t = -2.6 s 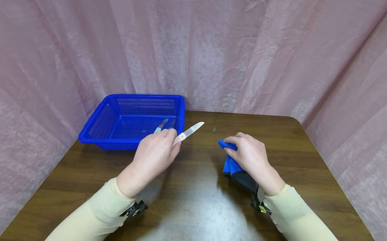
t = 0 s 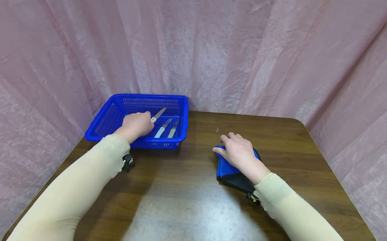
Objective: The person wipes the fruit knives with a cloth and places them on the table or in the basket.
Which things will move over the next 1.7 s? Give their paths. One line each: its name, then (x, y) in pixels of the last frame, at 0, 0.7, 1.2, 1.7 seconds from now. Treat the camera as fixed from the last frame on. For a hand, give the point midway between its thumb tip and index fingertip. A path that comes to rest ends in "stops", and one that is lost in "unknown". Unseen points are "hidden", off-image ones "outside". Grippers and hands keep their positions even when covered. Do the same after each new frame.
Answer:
left hand: (148, 123) (149, 128) stops

